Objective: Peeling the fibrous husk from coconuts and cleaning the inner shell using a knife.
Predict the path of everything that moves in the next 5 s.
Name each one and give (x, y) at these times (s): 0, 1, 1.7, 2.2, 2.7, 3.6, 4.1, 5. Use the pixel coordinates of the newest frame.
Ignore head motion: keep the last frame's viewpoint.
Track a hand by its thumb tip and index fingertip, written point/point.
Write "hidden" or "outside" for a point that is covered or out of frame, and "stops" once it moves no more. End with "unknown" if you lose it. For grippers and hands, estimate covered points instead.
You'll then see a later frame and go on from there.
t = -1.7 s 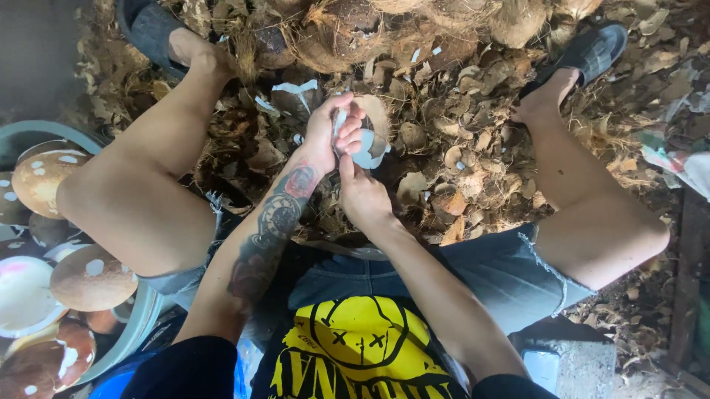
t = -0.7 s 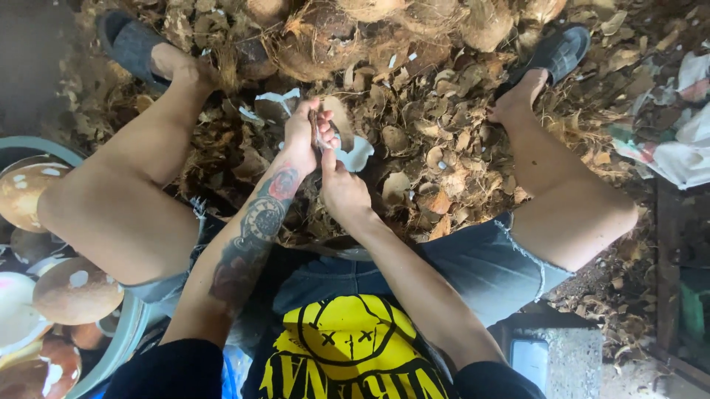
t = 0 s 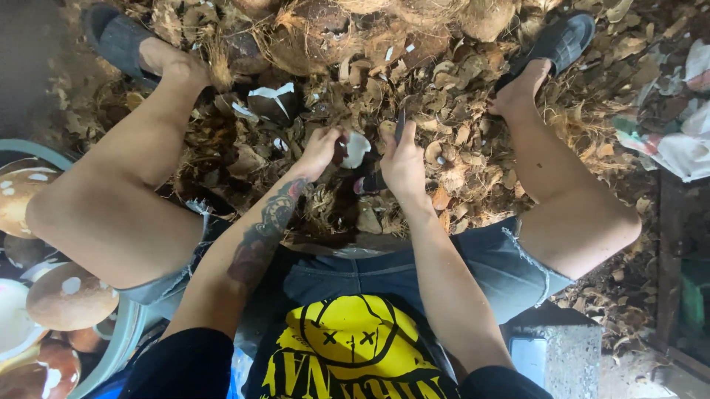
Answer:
curved machete with pink handle: (375, 182) (375, 182) (375, 182) (375, 182) (375, 182) (375, 182) (403, 141) (367, 117)
small prying knife: (399, 125) (317, 159) (311, 158) (311, 151) (349, 139) (417, 118) hidden hidden
small coconut piece with white flesh: (354, 150) (340, 146) (334, 143) (345, 147) (347, 146) stops
large cracked coconut piece: (273, 103) (273, 103) (273, 103) (273, 103) (273, 103) (273, 103) (270, 79) (247, 42)
left hand: (336, 129)/(343, 140) (327, 120)/(329, 133) (282, 85)/(314, 118) (315, 104)/(315, 125) (321, 119)/(326, 124) (266, 133)/(265, 136) (292, 93)/(245, 61) (194, 18)/(237, 21)
right hand: (388, 139)/(399, 127) (326, 177)/(322, 160) (321, 172)/(322, 161) (326, 181)/(322, 157) (339, 171)/(342, 138) (397, 128)/(401, 130) (407, 136)/(408, 133) (347, 165)/(344, 168)

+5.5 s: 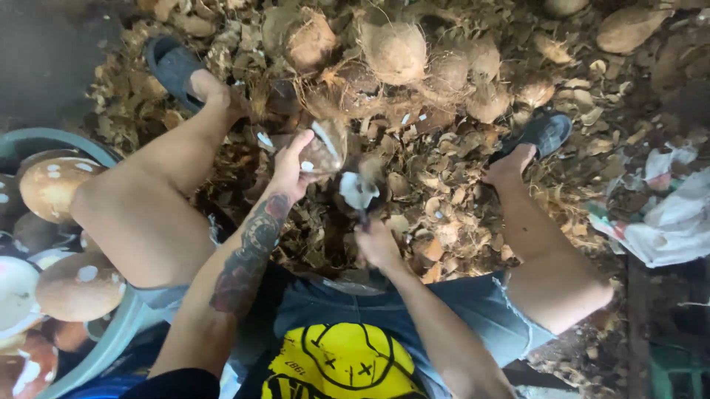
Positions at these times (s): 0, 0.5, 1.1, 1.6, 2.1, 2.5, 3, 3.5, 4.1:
curved machete with pink handle: (367, 202) (459, 288) (435, 289) (381, 220) (409, 167) (379, 152) stops
small coconut piece with white flesh: (357, 190) (357, 190) (357, 190) (357, 190) (357, 190) (357, 190) (349, 188) (359, 162) (349, 176)
large cracked coconut piece: (322, 150) (319, 165) (322, 168) (317, 165) (321, 168) (309, 165) (281, 148) (320, 179) (325, 186)
left hand: (311, 133)/(310, 133) (302, 150)/(313, 157) (314, 157)/(322, 161) (307, 153)/(314, 159) (310, 145)/(301, 154) (302, 143)/(286, 149) (271, 131)/(252, 131) (323, 168)/(314, 154) (331, 170)/(321, 163)
right hand: (358, 238)/(359, 243) (376, 249)/(373, 248) (377, 250)/(373, 251) (373, 249)/(368, 241) (400, 207)/(415, 201) (374, 194)/(387, 188) (352, 190)/(368, 181) (375, 156)/(379, 146) (346, 169)/(354, 155)

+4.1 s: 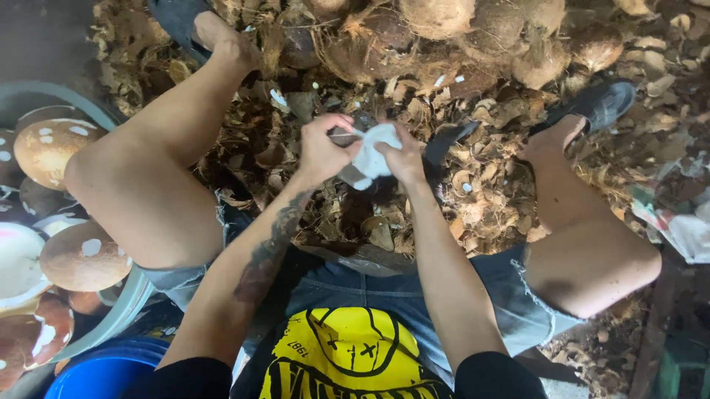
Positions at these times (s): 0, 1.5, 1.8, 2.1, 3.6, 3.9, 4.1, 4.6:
small coconut piece with white flesh: (378, 150) (383, 149) (405, 143) (471, 112) (26, 71) outside outside outside
large cracked coconut piece: (352, 158) (369, 166) hidden hidden hidden hidden hidden hidden
left hand: (360, 141)/(350, 132) (372, 149)/(375, 120) (350, 95)/(353, 81) (328, 99)/(327, 96) (9, 36)/(48, 31) unknown
right hand: (376, 140)/(386, 124) (368, 155)/(380, 125) (402, 138)/(424, 112) (480, 109)/(497, 101) outside outside outside (17, 104)/(1, 72)

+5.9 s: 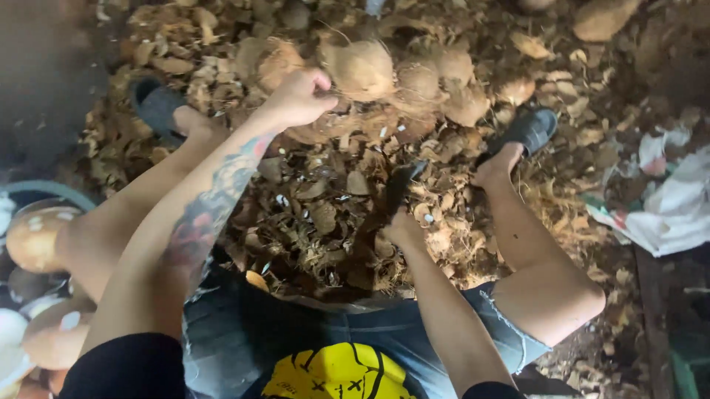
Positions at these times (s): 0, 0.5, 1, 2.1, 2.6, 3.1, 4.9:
curved machete with pink handle: (398, 191) (402, 192) (431, 156) (375, 216) hidden hidden (404, 220)
whole fibrous coconut: (362, 70) (371, 62) (308, 129) (312, 198) (331, 222) (355, 212) (295, 191)
left hand: (332, 104)/(327, 86) (397, 90)/(367, 41) (243, 96)/(296, 96) (289, 196)/(303, 169) (339, 242)/(351, 199) (305, 189)/(363, 154) (270, 171)/(293, 170)
right hand: (388, 233)/(397, 219) (399, 211)/(404, 222) (391, 201)/(395, 197) (373, 242)/(378, 245) (373, 184)/(356, 230) (456, 97)/(437, 179) (614, 146)/(613, 143)

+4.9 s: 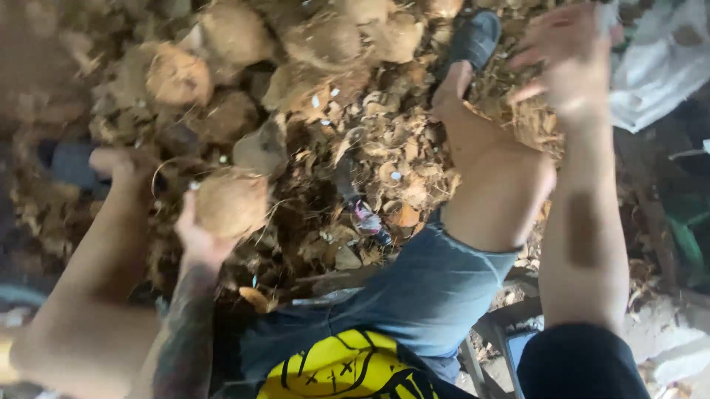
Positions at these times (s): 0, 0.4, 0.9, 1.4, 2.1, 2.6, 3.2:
curved machete with pink handle: (353, 194) (348, 195) (314, 171) (280, 230) (256, 264) (317, 228) (292, 243)
whole fibrous coconut: (232, 203) (227, 199) (227, 203) (243, 211) (247, 208) (228, 207) (244, 208)
left hand: (189, 195)/(218, 183) (166, 194)/(210, 174) (175, 199)/(217, 178) (208, 194)/(233, 187) (214, 190)/(233, 179) (176, 197)/(210, 180) (202, 193)/(229, 183)
right hand: (540, 42)/(539, 39) (350, 224)/(361, 219) (316, 217)/(312, 202) (298, 281)/(301, 287) (269, 331)/(271, 333) (317, 256)/(320, 264) (303, 274)/(307, 283)

